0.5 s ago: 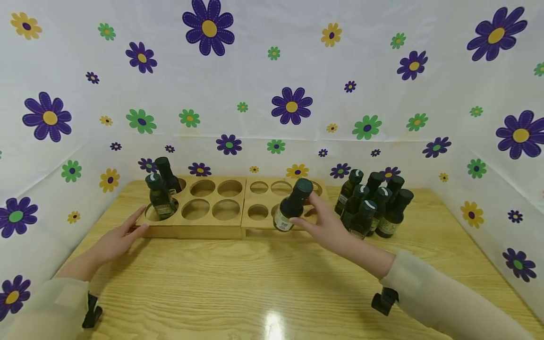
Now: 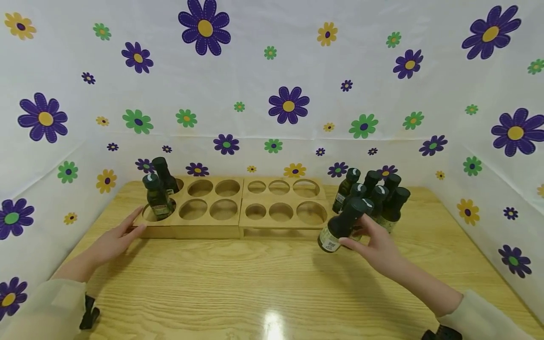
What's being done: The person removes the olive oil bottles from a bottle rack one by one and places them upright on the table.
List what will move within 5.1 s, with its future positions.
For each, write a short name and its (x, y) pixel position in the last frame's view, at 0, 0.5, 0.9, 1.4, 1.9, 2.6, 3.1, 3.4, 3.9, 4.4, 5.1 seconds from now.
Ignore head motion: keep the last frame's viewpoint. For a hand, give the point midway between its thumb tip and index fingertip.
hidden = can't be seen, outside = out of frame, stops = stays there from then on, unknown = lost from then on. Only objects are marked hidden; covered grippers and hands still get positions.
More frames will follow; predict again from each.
dark olive oil bottle with white label: (342, 226) (375, 235) (383, 232) (380, 229) stops
right hand: (340, 226) (372, 234) (380, 228) (377, 226) (375, 225) (388, 227) (358, 233) (330, 229) (285, 218) (246, 206) (194, 198)

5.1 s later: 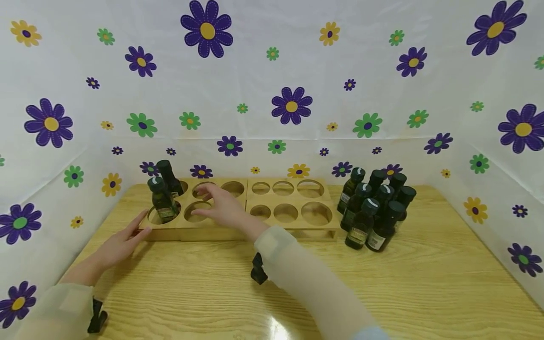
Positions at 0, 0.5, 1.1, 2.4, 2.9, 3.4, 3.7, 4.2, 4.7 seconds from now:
green olive oil bottle with yellow label: (162, 199) (162, 199) (162, 199) (164, 198) (166, 187) (196, 184) (211, 189) (240, 202) (286, 214)
right hand: (198, 200) (187, 196) (179, 197) (173, 199) (175, 187) (204, 183) (219, 189) (246, 204) (288, 215)

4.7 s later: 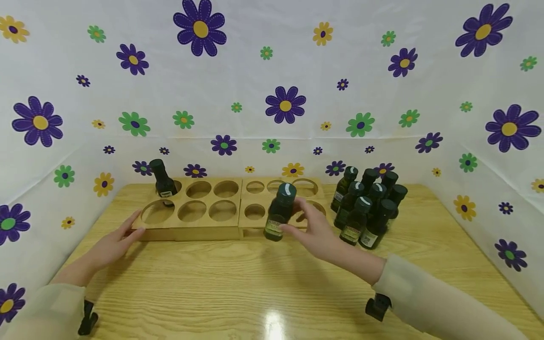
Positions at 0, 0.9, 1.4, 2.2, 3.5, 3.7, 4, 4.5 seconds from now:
green olive oil bottle with yellow label: (280, 212) (364, 233) (399, 234) (403, 227) (399, 224) stops
right hand: (282, 214) (364, 233) (398, 234) (403, 226) (407, 233) (396, 236) (361, 237) (311, 226)

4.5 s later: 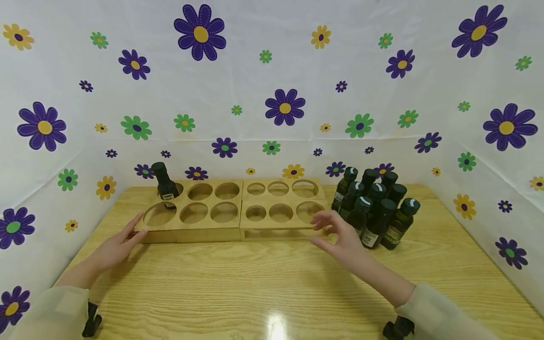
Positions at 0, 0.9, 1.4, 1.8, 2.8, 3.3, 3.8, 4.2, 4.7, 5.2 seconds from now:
right hand: (312, 226) (238, 184) (216, 184) (204, 183) (175, 185) stops

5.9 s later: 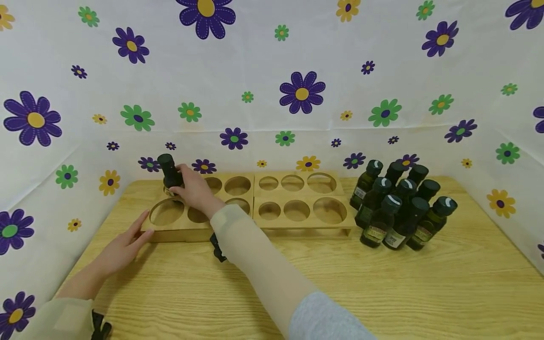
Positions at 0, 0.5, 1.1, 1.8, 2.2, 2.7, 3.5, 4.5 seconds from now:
dark olive oil bottle with white label: (172, 175) (175, 164) (191, 161) (225, 170) (257, 174) (306, 190) (386, 235) (389, 243)
right hand: (177, 177) (180, 165) (196, 163) (230, 171) (260, 176) (308, 193) (384, 238) (388, 242)

